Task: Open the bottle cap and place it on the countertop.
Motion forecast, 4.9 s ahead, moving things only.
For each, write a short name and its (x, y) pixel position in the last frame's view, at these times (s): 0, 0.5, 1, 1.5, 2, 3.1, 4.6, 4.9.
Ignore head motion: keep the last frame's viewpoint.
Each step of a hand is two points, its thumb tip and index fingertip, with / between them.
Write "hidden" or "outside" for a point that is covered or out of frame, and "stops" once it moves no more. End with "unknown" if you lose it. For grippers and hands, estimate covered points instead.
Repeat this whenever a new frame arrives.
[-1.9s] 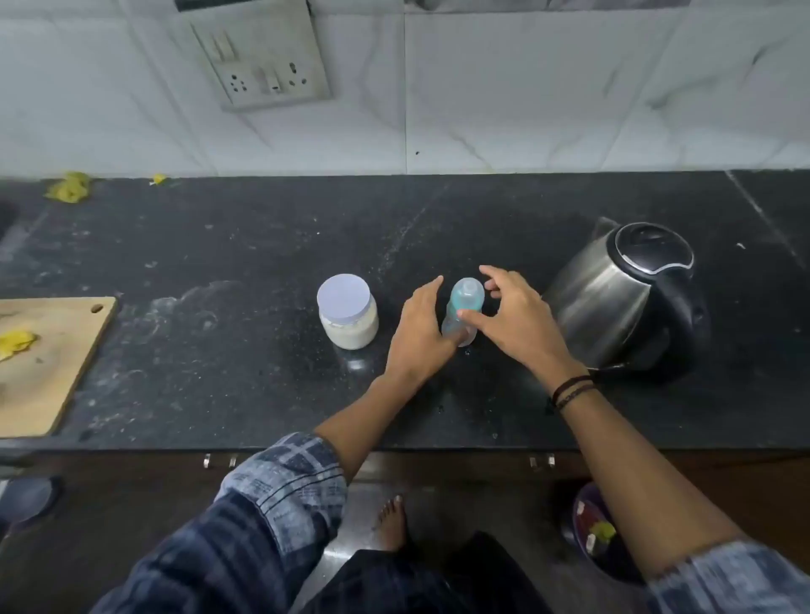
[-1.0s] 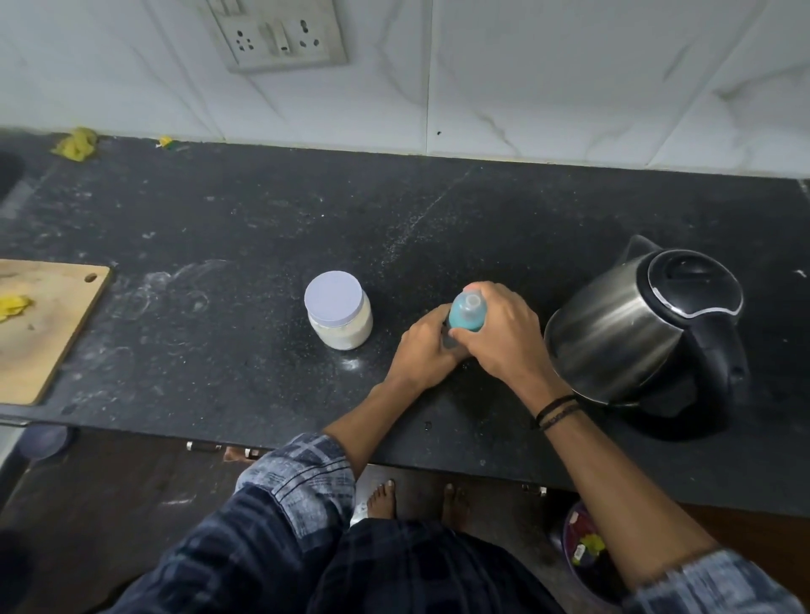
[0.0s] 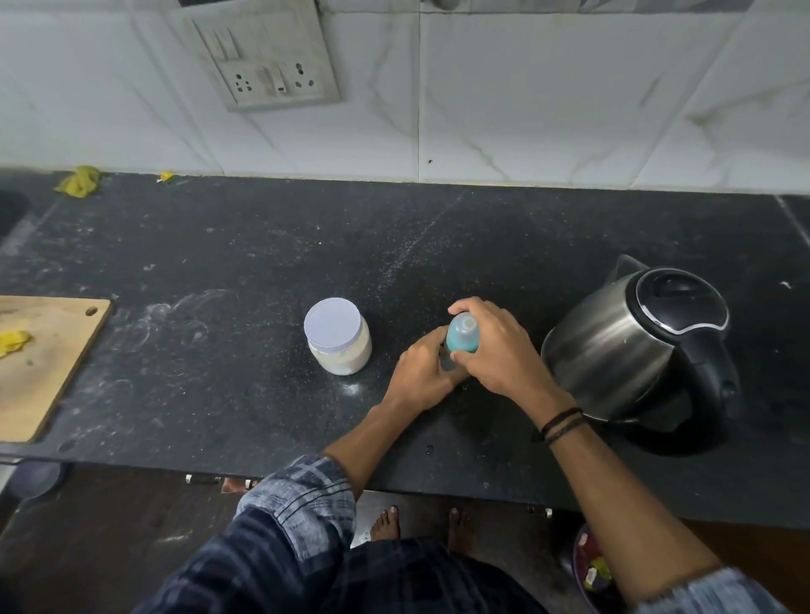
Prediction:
right hand: (457, 355)/(453, 309) (446, 361)/(449, 303) (449, 352)/(454, 305) (450, 359)/(453, 297) (448, 352)/(453, 306) stops

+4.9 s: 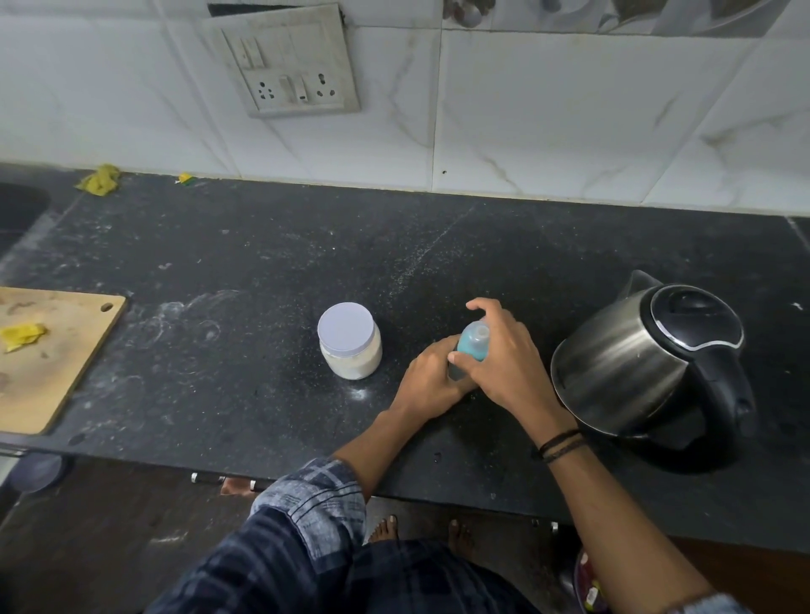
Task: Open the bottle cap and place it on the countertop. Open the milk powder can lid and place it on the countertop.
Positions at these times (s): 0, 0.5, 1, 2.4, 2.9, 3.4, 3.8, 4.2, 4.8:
teal baby bottle cap: (475, 341) (474, 341) (474, 342) (474, 342) (487, 329) (512, 309) (503, 329) (500, 336) (499, 335)
left hand: (480, 375)/(475, 346) (482, 376)/(477, 349) (481, 378)/(474, 343) (483, 375)/(472, 341) (483, 379)/(469, 340) (482, 390)/(467, 338) (459, 400)/(443, 335) (406, 392)/(404, 347) (343, 387)/(325, 364)
right hand: (452, 360)/(469, 306) (449, 361)/(467, 302) (465, 364)/(464, 314) (459, 362)/(466, 316) (471, 349)/(478, 303) (494, 328)/(509, 289) (492, 349)/(499, 310) (497, 362)/(497, 315) (415, 334)/(421, 307)

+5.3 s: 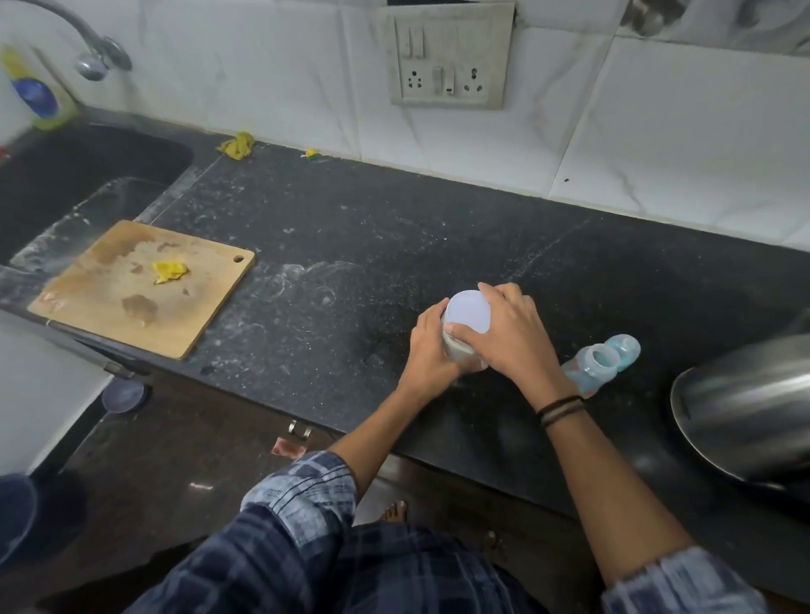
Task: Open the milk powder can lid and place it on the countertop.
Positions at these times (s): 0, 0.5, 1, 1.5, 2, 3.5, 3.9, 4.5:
left hand: (489, 362)/(452, 303) (488, 345)/(470, 305) (485, 346)/(460, 300) (490, 350)/(459, 299) (493, 350)/(460, 303) (479, 362)/(462, 308) (483, 360)/(474, 300) (480, 358)/(487, 312)
right hand: (449, 324)/(483, 281) (439, 326)/(475, 290) (443, 325)/(472, 290) (443, 327)/(469, 291) (443, 329)/(467, 289) (448, 345)/(455, 297) (447, 344)/(461, 291) (453, 336)/(462, 285)

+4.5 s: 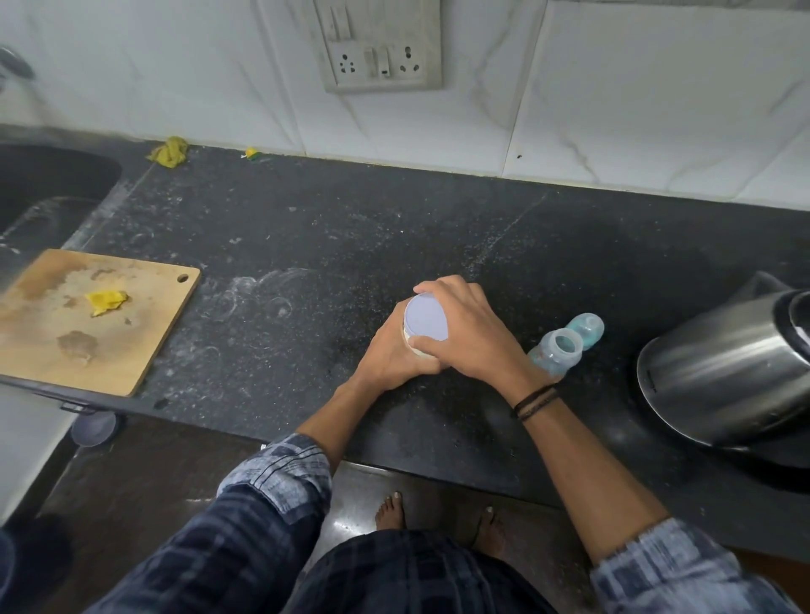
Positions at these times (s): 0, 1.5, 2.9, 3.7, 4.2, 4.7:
right hand: (413, 340)/(417, 285) (422, 346)/(409, 293) (410, 345)/(416, 286) (423, 346)/(415, 285) (431, 348)/(408, 290) (405, 348)/(411, 284)

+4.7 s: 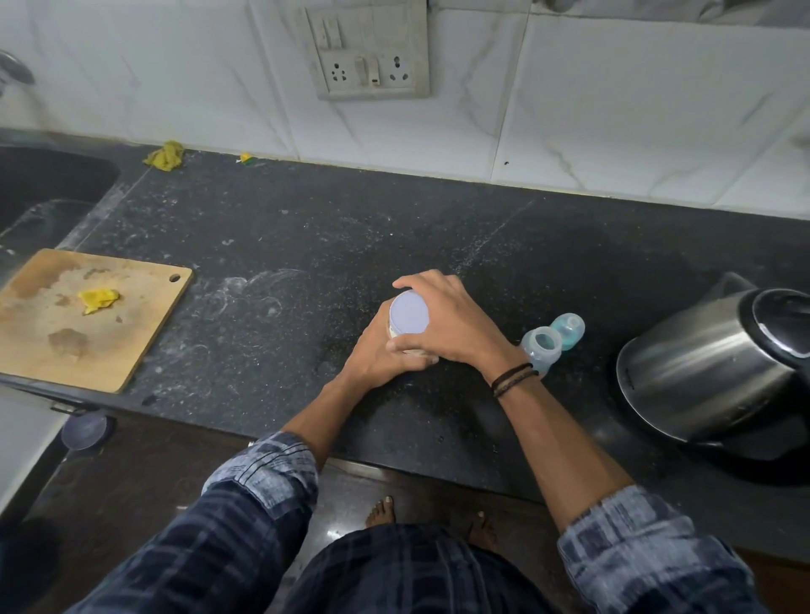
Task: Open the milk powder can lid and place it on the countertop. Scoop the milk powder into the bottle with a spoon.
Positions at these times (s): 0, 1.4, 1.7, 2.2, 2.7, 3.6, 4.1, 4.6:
lavender jar lid: (410, 314) (463, 402) stops
clear milk powder jar: (406, 339) (420, 329) stops
left hand: (440, 354)/(438, 302) (441, 360)/(425, 300) (440, 360)/(418, 299) (440, 359)/(419, 302) (438, 359)/(417, 306) (438, 360)/(412, 302) (437, 361)/(412, 302) (438, 357)/(428, 302)
right hand: (390, 344)/(396, 282) (453, 438)/(469, 400) (449, 339)/(450, 332) (428, 314)/(431, 300) (430, 306)/(431, 304) (417, 321)/(417, 321) (435, 315)/(441, 320) (445, 320)/(452, 327)

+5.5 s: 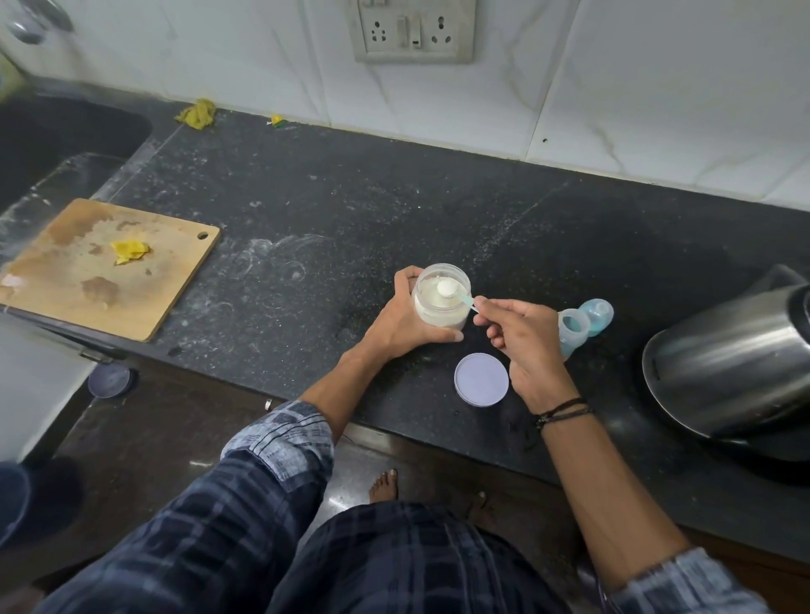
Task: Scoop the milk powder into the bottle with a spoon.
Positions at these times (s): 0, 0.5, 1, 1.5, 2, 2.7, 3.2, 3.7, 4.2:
small light teal scoop spoon: (458, 294) (484, 295) (556, 308) (589, 321) (580, 323) (575, 326) stops
left hand: (463, 338)/(424, 275) (467, 330)/(415, 269) (541, 362)/(517, 305) (583, 360)/(550, 297) (570, 353)/(552, 308) (564, 352)/(553, 311) (569, 350)/(552, 312) stops
right hand: (477, 302)/(479, 309) (508, 304)/(509, 310) (587, 321)/(583, 326) (620, 335)/(620, 338) (610, 333)/(614, 337) (606, 329)/(607, 332) (597, 335)/(603, 339) (594, 343)/(599, 348) (595, 343)/(598, 356)

